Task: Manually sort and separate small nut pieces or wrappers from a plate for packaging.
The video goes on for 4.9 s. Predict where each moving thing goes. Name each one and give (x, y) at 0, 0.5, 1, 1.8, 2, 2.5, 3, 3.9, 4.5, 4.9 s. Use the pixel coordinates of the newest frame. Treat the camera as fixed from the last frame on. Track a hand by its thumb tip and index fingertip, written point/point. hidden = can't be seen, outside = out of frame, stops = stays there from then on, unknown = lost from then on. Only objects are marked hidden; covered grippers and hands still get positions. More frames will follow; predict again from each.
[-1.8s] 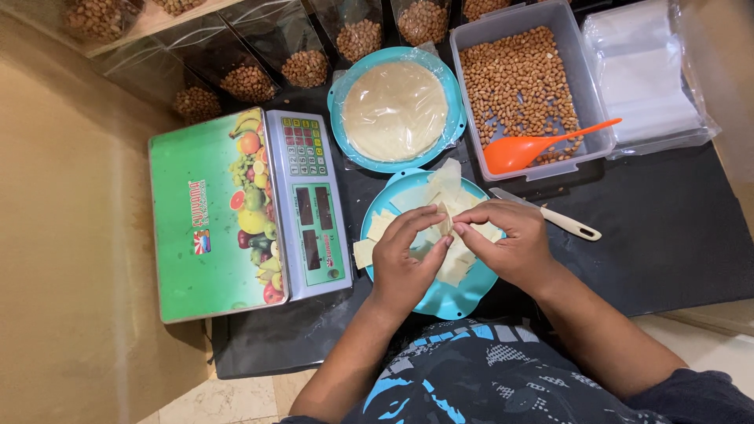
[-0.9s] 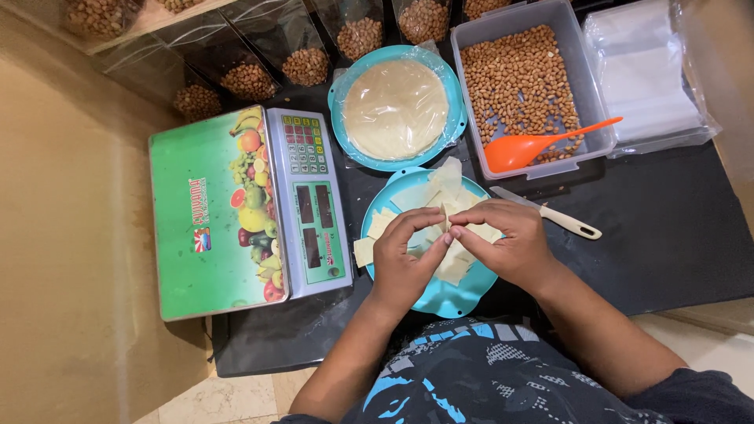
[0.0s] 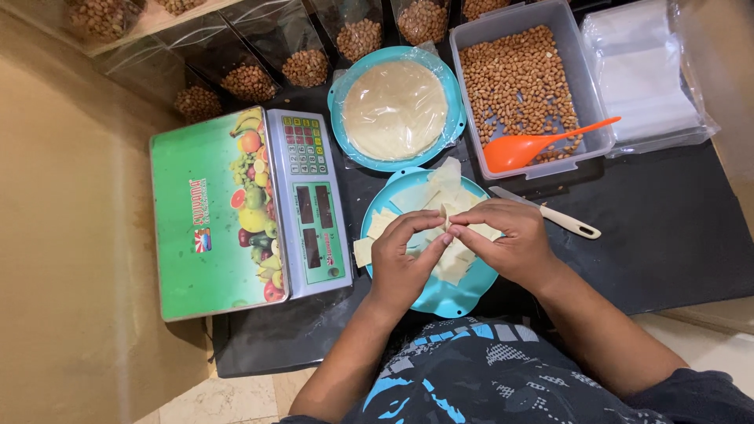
small stack of pale wrapper squares: (445, 218) (439, 220) (442, 218) (442, 218) (442, 219) (439, 220) (441, 225) (400, 205) (435, 209) (446, 214)
left hand: (449, 237)/(440, 220) (436, 231)/(433, 220) (440, 234)/(433, 222) (444, 234)/(438, 222) (442, 234)/(436, 227) (437, 230)/(433, 227) (441, 239)/(436, 231) (387, 213)/(389, 216) (427, 230)/(423, 225) (448, 237)/(441, 231)
right hand: (454, 229)/(455, 218) (455, 237)/(453, 222) (451, 240)/(454, 222) (458, 231)/(453, 218) (458, 231)/(451, 218) (452, 240)/(449, 217) (449, 239)/(448, 224) (490, 192)/(487, 191) (447, 227)/(448, 194) (448, 230)/(449, 205)

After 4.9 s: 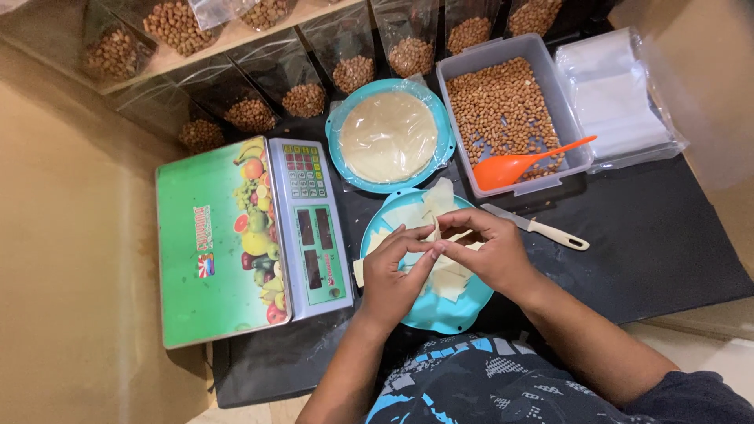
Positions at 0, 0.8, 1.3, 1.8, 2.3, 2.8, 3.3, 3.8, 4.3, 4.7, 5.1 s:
small stack of pale wrapper squares: (437, 230) (430, 225) (409, 216) (423, 231) (429, 245) (417, 236) (423, 236) (425, 230) (432, 231) stops
left hand: (439, 250)/(433, 245) (431, 241)/(425, 238) (413, 225)/(406, 214) (428, 245)/(422, 226) (432, 260)/(424, 239) (427, 256)/(418, 237) (429, 256)/(421, 236) (428, 251)/(424, 225) (435, 256)/(431, 227) (436, 254)/(430, 226) (435, 246)/(432, 232)
right hand: (440, 245)/(440, 222) (440, 235)/(443, 224) (444, 229)/(449, 222) (431, 257)/(435, 243) (435, 277)/(438, 253) (427, 276)/(425, 249) (436, 266)/(431, 244) (442, 252)/(437, 236) (445, 248)/(445, 235) (447, 249)/(445, 238) (444, 254)/(443, 245)

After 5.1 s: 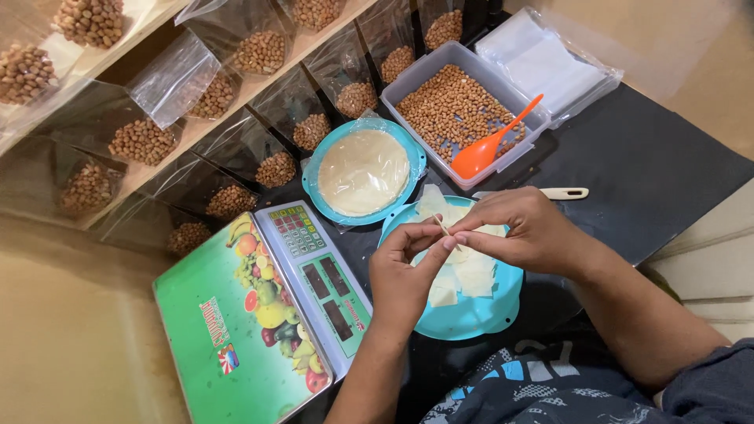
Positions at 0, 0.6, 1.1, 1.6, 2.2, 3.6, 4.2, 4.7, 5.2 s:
small stack of pale wrapper squares: (444, 227) (447, 230) (447, 228) (441, 226) (442, 227) (469, 194) (448, 225) (440, 221) (436, 226)
left hand: (450, 240)/(442, 230) (449, 240)/(441, 232) (451, 241)/(441, 231) (447, 243)/(442, 235) (439, 242)/(435, 237) (401, 229)/(397, 231) (426, 240)/(435, 227) (427, 241)/(433, 232) (422, 241)/(430, 238)
right hand: (462, 242)/(457, 235) (462, 238)/(464, 234) (464, 239)/(465, 232) (450, 248)/(459, 232) (459, 232)/(461, 227) (495, 193)/(497, 194) (475, 224)/(474, 223) (447, 239)/(446, 222) (449, 246)/(443, 228)

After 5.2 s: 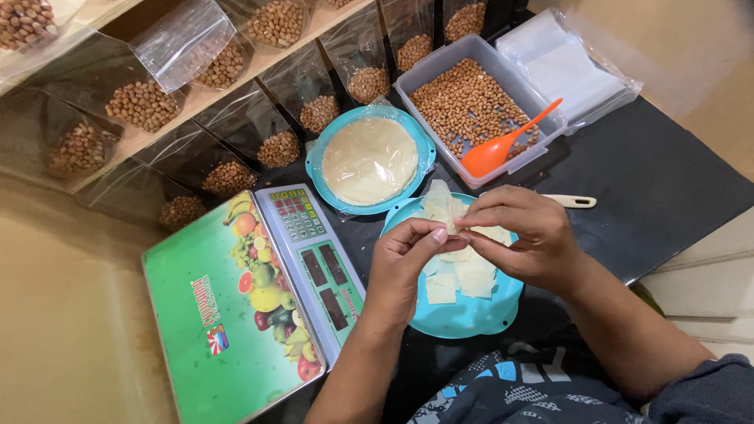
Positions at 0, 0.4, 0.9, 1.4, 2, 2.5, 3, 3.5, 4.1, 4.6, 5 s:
small stack of pale wrapper squares: (455, 218) (454, 223) (454, 231) (458, 230) (462, 227) (471, 222) (463, 223) (480, 210) (476, 221) hidden hidden
small stack of pale wrapper squares: hidden hidden hidden hidden hidden hidden hidden (402, 269) (407, 263) (411, 260) (425, 233)
thin translucent wrapper sheet: hidden hidden hidden hidden hidden (457, 229) (453, 221) (381, 238) (413, 237) (413, 237) hidden
left hand: (439, 232)/(446, 230) (444, 237)/(449, 233) (451, 240)/(449, 236) (457, 239)/(451, 235) (451, 239)/(445, 235) (441, 237)/(442, 237) (449, 231)/(442, 237) (374, 243)/(370, 248) (412, 276)/(410, 262) (423, 257)/(409, 255) (415, 228)/(404, 230)
right hand: (467, 239)/(464, 221) (469, 241)/(465, 223) (460, 246)/(460, 230) (467, 238)/(463, 228) (478, 226)/(481, 220) (492, 214)/(488, 214) (485, 221)/(480, 220) (498, 204)/(493, 209) (489, 210)/(482, 205) (488, 215)/(477, 207) (451, 237)/(436, 223)

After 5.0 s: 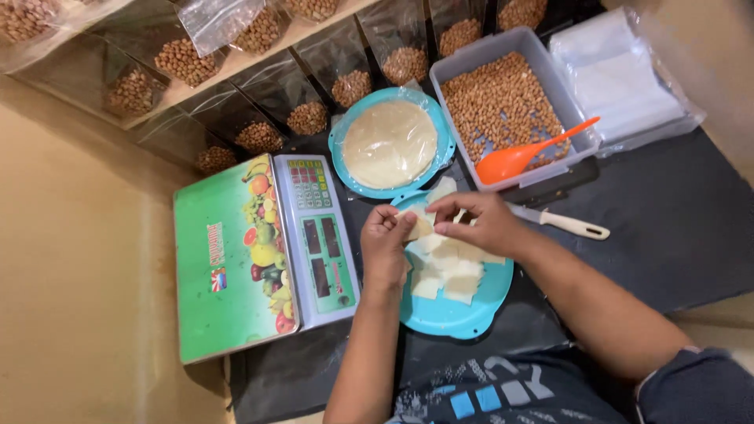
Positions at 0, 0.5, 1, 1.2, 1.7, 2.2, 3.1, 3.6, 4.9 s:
small stack of pale wrapper squares: (418, 220) (422, 213) (414, 212) (415, 212) (417, 213) (424, 216) (427, 219) (423, 221) (404, 207)
left hand: (410, 214)/(400, 213) (425, 225)/(408, 215) (422, 225)/(411, 201) (424, 227)/(412, 202) (423, 223)/(410, 202) (435, 229)/(417, 204) (436, 230)/(419, 204) (429, 223)/(423, 210) (390, 212)/(380, 211)
right hand: (440, 231)/(430, 213) (437, 218)/(441, 209) (428, 228)/(429, 216) (431, 228)/(430, 217) (433, 224)/(432, 215) (437, 222)/(437, 215) (439, 224)/(440, 219) (436, 224)/(440, 219) (460, 201)/(460, 202)

